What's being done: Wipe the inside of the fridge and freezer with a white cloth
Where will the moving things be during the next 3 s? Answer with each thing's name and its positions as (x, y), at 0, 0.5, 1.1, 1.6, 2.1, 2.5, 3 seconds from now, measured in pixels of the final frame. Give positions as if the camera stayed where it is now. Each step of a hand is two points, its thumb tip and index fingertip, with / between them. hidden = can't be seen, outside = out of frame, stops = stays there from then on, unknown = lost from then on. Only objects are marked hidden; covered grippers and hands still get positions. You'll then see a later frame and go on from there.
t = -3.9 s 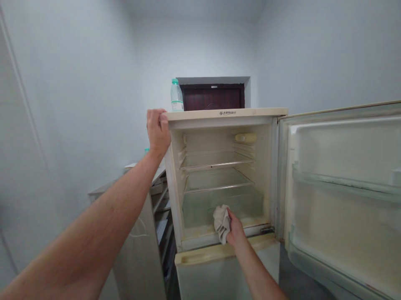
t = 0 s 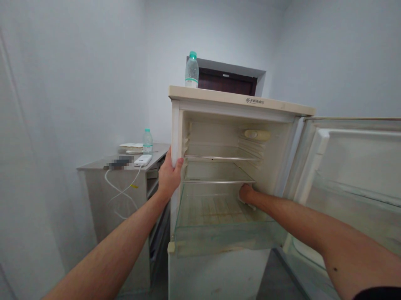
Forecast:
white cloth: hidden (266, 232) (191, 202) (211, 224) (224, 217) (241, 217) (249, 218)

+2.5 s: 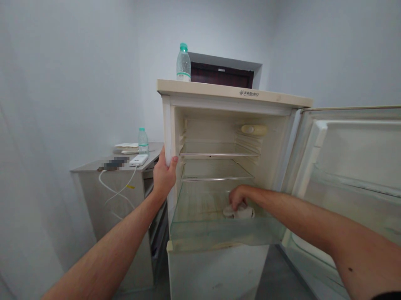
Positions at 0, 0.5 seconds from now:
white cloth: (239, 212) (248, 213)
right hand: (239, 213)/(235, 210) (245, 221)/(244, 219)

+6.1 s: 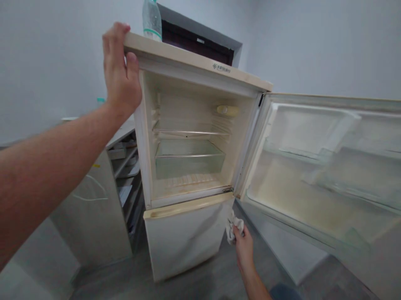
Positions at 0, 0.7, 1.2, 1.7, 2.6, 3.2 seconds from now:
white cloth: (234, 227) (293, 246) (364, 179) (308, 107) (344, 98) outside
left hand: (114, 60)/(138, 72) (138, 25)/(125, 22) (235, 203)/(242, 191) (248, 189)/(240, 182) (248, 187)/(245, 180) (245, 185)/(241, 179)
right hand: (233, 225)/(234, 222) (301, 247)/(290, 237) (371, 182)/(351, 169) (314, 122)/(299, 112) (356, 101)/(350, 94) outside

